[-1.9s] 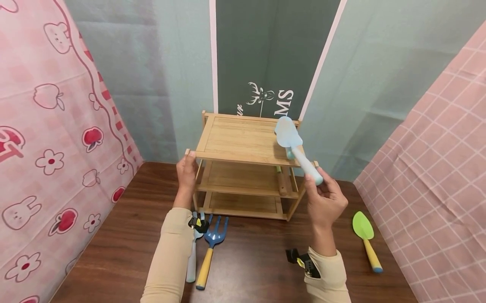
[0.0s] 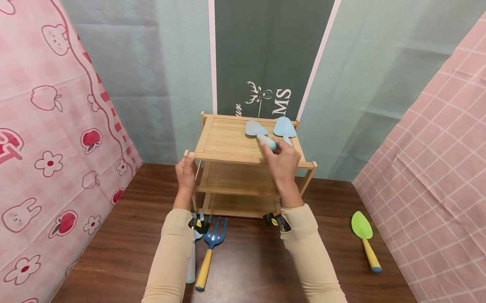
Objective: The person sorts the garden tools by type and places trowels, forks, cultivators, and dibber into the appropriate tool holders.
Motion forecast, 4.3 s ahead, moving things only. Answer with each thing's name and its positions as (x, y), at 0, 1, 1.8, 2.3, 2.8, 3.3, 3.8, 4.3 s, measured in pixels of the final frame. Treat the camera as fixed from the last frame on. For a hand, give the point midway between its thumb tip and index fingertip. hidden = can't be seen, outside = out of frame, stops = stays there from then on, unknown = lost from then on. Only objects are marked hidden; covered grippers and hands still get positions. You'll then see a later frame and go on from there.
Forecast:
right hand: (273, 140) (258, 145) (259, 152) (269, 168) (287, 183) (313, 195) (324, 209) (334, 221)

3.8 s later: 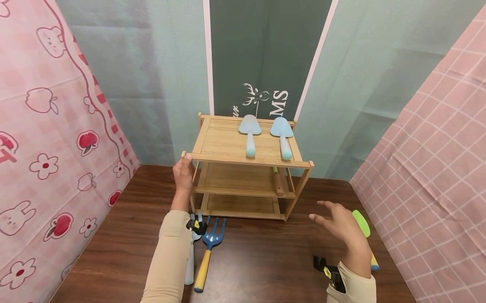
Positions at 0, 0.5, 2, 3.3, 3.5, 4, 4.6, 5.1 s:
right hand: (320, 210) (331, 223) unknown

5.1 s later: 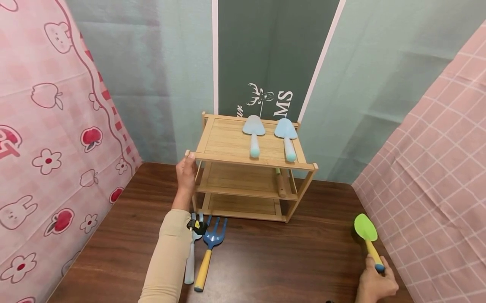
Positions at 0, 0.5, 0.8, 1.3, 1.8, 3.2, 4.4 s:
green trowel with yellow handle: (368, 242) (371, 241) (369, 236) (363, 226) (354, 217) (352, 200) (337, 184)
right hand: (386, 259) (392, 259) (391, 256) (386, 247) (382, 239) (381, 230) (366, 212)

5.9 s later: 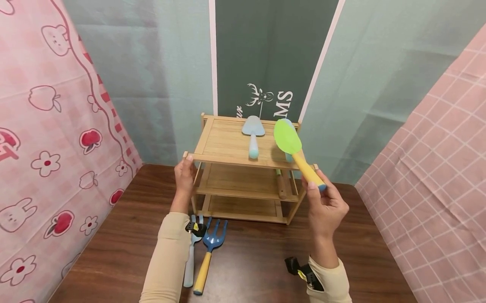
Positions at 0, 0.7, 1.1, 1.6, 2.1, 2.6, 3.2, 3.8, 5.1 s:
green trowel with yellow handle: (297, 154) (272, 147) (264, 142) (248, 140) (236, 138) (226, 141) (221, 138) stops
right hand: (322, 178) (296, 166) (285, 158) (262, 151) (243, 145) (228, 146) (220, 149) (216, 149) (233, 172)

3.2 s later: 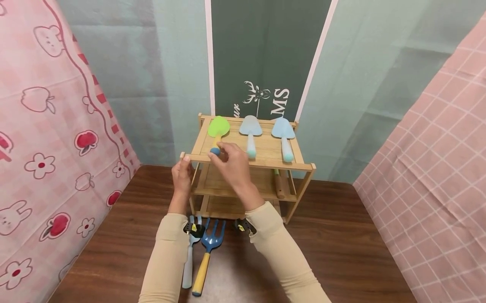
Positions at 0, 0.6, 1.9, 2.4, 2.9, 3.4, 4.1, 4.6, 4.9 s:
right hand: (217, 148) (213, 148) (231, 171) (252, 180) (279, 183) (305, 172) (319, 159) (317, 163) (316, 163)

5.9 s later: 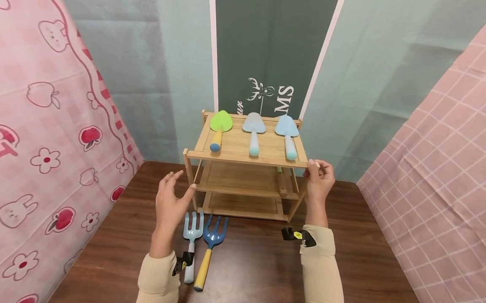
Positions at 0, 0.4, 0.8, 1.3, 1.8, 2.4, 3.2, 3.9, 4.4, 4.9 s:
left hand: (191, 180) (194, 194) (198, 210) (206, 229) (208, 245) (216, 254) (215, 263) (211, 265) (206, 258) (207, 258)

